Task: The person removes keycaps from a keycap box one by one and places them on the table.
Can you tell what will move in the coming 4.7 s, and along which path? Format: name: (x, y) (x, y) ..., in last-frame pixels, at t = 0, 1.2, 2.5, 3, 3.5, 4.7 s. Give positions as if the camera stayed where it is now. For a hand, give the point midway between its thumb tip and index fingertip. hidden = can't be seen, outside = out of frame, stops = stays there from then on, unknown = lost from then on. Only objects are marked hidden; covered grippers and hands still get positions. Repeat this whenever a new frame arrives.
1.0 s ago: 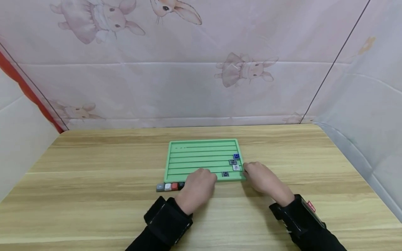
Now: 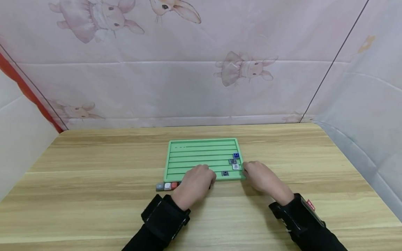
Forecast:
left hand: (205, 184) (195, 177) (175, 172) (165, 175) (163, 177) (163, 177)

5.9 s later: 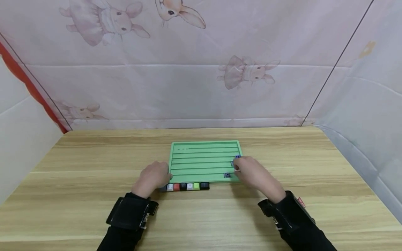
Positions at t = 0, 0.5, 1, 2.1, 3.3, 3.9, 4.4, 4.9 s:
right hand: (232, 172) (226, 173) (225, 174) (226, 172) (227, 178) (224, 183) (218, 187) (215, 188)

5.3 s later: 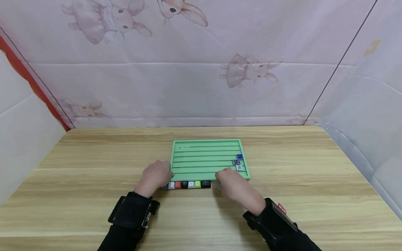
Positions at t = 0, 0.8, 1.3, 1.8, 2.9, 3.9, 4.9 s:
right hand: (219, 185) (216, 183) (216, 184) (220, 181) (237, 165) stops

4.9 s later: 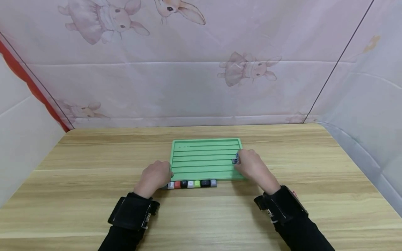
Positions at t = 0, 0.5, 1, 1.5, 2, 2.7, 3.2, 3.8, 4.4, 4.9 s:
right hand: (236, 166) (235, 162) (235, 164) (232, 168) (230, 168) (229, 173) (225, 179) (227, 183) (225, 184) (223, 181)

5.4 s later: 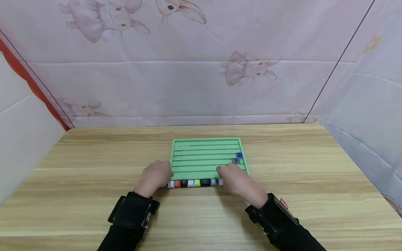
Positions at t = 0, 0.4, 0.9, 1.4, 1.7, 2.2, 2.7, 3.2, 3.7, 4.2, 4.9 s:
right hand: (221, 178) (221, 179) (220, 180) (225, 180) (227, 180) (234, 170) (237, 156) (235, 154) (234, 158) stops

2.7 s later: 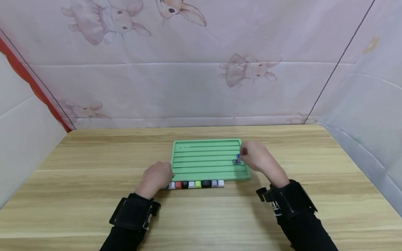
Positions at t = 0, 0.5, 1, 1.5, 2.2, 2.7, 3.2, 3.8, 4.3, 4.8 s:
right hand: (238, 157) (236, 155) (235, 159) (233, 162) (233, 161) (237, 161) (238, 167) (240, 169) (237, 170) (235, 174)

